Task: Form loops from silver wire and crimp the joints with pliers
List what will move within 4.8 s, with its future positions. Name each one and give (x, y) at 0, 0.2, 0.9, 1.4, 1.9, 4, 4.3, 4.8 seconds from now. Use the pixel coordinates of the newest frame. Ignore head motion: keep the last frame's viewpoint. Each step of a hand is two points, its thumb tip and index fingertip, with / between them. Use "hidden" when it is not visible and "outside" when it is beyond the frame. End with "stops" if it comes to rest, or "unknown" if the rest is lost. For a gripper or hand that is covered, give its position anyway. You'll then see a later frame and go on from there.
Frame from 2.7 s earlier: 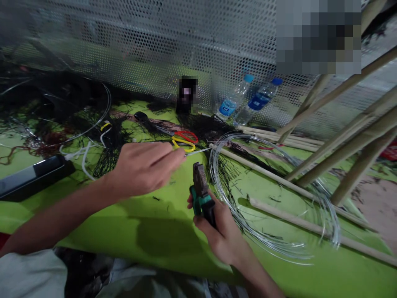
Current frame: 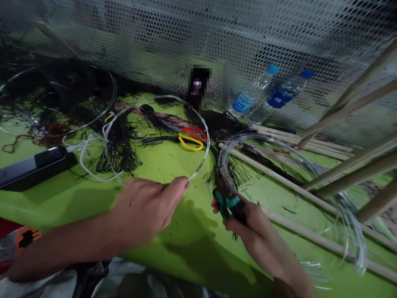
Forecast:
green-handled pliers: (230, 200) (225, 202) (230, 215) (213, 200) (211, 198) (208, 192) (199, 183) (201, 197)
silver wire loop: (158, 141) (142, 128) (163, 151) (157, 156) (150, 147) (187, 147) (186, 142) (189, 160)
left hand: (180, 189)/(183, 189) (176, 185)/(183, 176) (162, 187)/(180, 179) (166, 204)/(173, 192) (163, 205)/(169, 195) unknown
right hand: (225, 215)/(216, 203) (221, 206)/(214, 189) (225, 217)/(220, 218) (224, 208)/(215, 188) (219, 204)/(209, 182) (211, 191)/(201, 179) (189, 185)/(190, 180) (193, 197)/(190, 188)

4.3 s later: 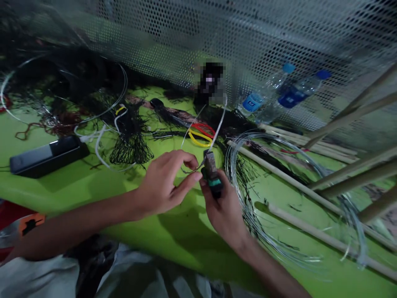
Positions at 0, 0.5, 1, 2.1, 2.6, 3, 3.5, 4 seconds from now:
green-handled pliers: (212, 178) (216, 191) (217, 192) (217, 193) (216, 193) (214, 193) (210, 190) (205, 188)
silver wire loop: (203, 137) (206, 155) (203, 157) (202, 158) (201, 155) (198, 154) (197, 151) (194, 150)
left hand: (200, 175)/(196, 166) (198, 173)/(199, 181) (200, 178)/(204, 178) (198, 177)/(204, 176) (199, 178)/(204, 177) (199, 178)/(201, 181) (200, 174)/(194, 188) (199, 174)/(190, 189)
right hand: (203, 180)/(203, 175) (207, 191)/(204, 182) (208, 190)/(206, 182) (206, 190)/(205, 183) (207, 191)/(206, 183) (208, 196)/(206, 183) (208, 193)/(208, 177) (202, 192)/(204, 177)

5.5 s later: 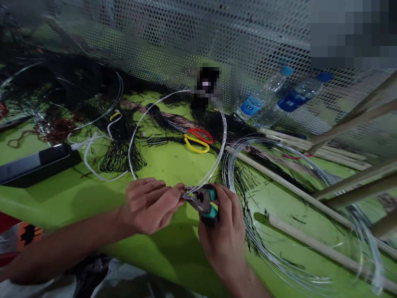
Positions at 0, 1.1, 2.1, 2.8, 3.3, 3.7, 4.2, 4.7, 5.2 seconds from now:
green-handled pliers: (208, 205) (213, 196) (193, 208) (203, 199) (201, 200) (203, 200) (199, 200) (205, 208) (207, 206)
silver wire loop: (177, 142) (159, 143) (157, 131) (175, 150) (178, 155) (179, 156) (174, 151) (174, 149) (178, 158)
left hand: (184, 200)/(182, 193) (174, 166)/(177, 158) (162, 158)/(166, 160) (176, 184)/(174, 197) (176, 185)/(175, 200) (177, 185)/(177, 199) (177, 182)/(175, 192) (173, 179)/(178, 183) (173, 185)/(179, 184)
right hand: (207, 209)/(208, 184) (202, 200)/(201, 196) (191, 212)/(186, 204) (209, 209)/(204, 175) (204, 204)/(200, 181) (202, 204)/(198, 181) (199, 198)/(197, 185) (201, 206)/(199, 185) (207, 207)/(203, 188)

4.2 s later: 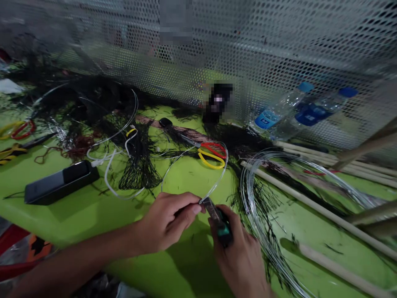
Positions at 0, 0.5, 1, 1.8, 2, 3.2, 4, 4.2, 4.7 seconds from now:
green-handled pliers: (220, 225) (228, 236) (231, 235) (226, 229) (224, 231) (224, 230) (223, 229) (223, 230) (224, 232)
silver wire loop: (194, 174) (196, 173) (200, 183) (200, 184) (199, 184) (201, 185) (198, 183) (200, 183) (201, 185)
left hand: (200, 210)/(197, 220) (198, 208)/(202, 211) (198, 215)/(204, 213) (198, 216)/(203, 216) (199, 217)/(203, 219) (199, 217)/(203, 217) (198, 211)/(203, 209) stops
right hand: (220, 222)/(216, 207) (223, 233)/(220, 209) (230, 235)/(225, 213) (223, 230)/(224, 211) (221, 232)/(222, 212) (218, 227)/(219, 211) stops

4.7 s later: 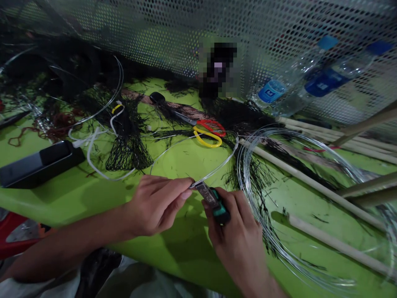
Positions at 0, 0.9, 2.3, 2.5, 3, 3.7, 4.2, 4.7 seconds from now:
green-handled pliers: (217, 208) (218, 212) (215, 205) (219, 201) (279, 236) (254, 196) (241, 208) (239, 207)
silver wire loop: (194, 161) (193, 161) (190, 158) (183, 158) (190, 192) (145, 290) (163, 296) (163, 297)
left hand: (188, 191)/(194, 187) (187, 187)/(194, 185) (187, 183)/(192, 180) (184, 177)/(189, 175) (177, 180)/(185, 179) (200, 237)/(181, 244) (206, 230)/(188, 246) (204, 230)/(191, 246)
right hand: (208, 203)/(212, 190) (213, 208)/(214, 195) (206, 201)/(209, 193) (207, 200)/(209, 193) (248, 225)/(256, 197) (254, 185)/(253, 167) (240, 190)/(240, 182) (235, 189)/(236, 183)

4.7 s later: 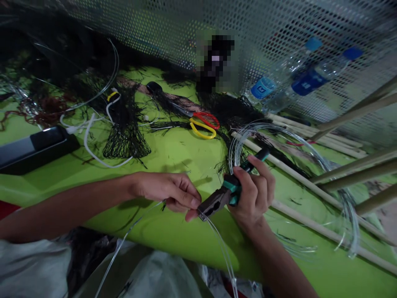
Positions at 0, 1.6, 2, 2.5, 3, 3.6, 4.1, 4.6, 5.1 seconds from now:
green-handled pliers: (231, 189) (218, 185) (316, 176) (233, 224) (213, 195) (210, 191) (210, 184) (213, 191) (244, 186)
silver wire loop: (166, 261) (171, 240) (203, 220) (195, 170) (178, 140) (162, 120) (162, 125) (167, 139) (162, 163)
left hand: (202, 206)/(189, 221) (200, 190)/(190, 202) (198, 170)/(195, 178) (180, 175)/(188, 175) (187, 176)/(186, 170) (185, 166)/(209, 168) (185, 156)/(186, 153) (183, 167)/(186, 165) (184, 192)/(171, 190)
right hand: (228, 175)/(230, 167) (227, 179)/(220, 162) (283, 165)/(288, 155) (215, 220)/(209, 207) (203, 191)/(200, 178) (198, 188)/(199, 186) (200, 183)/(209, 195) (203, 194)/(215, 209) (259, 192)/(235, 177)

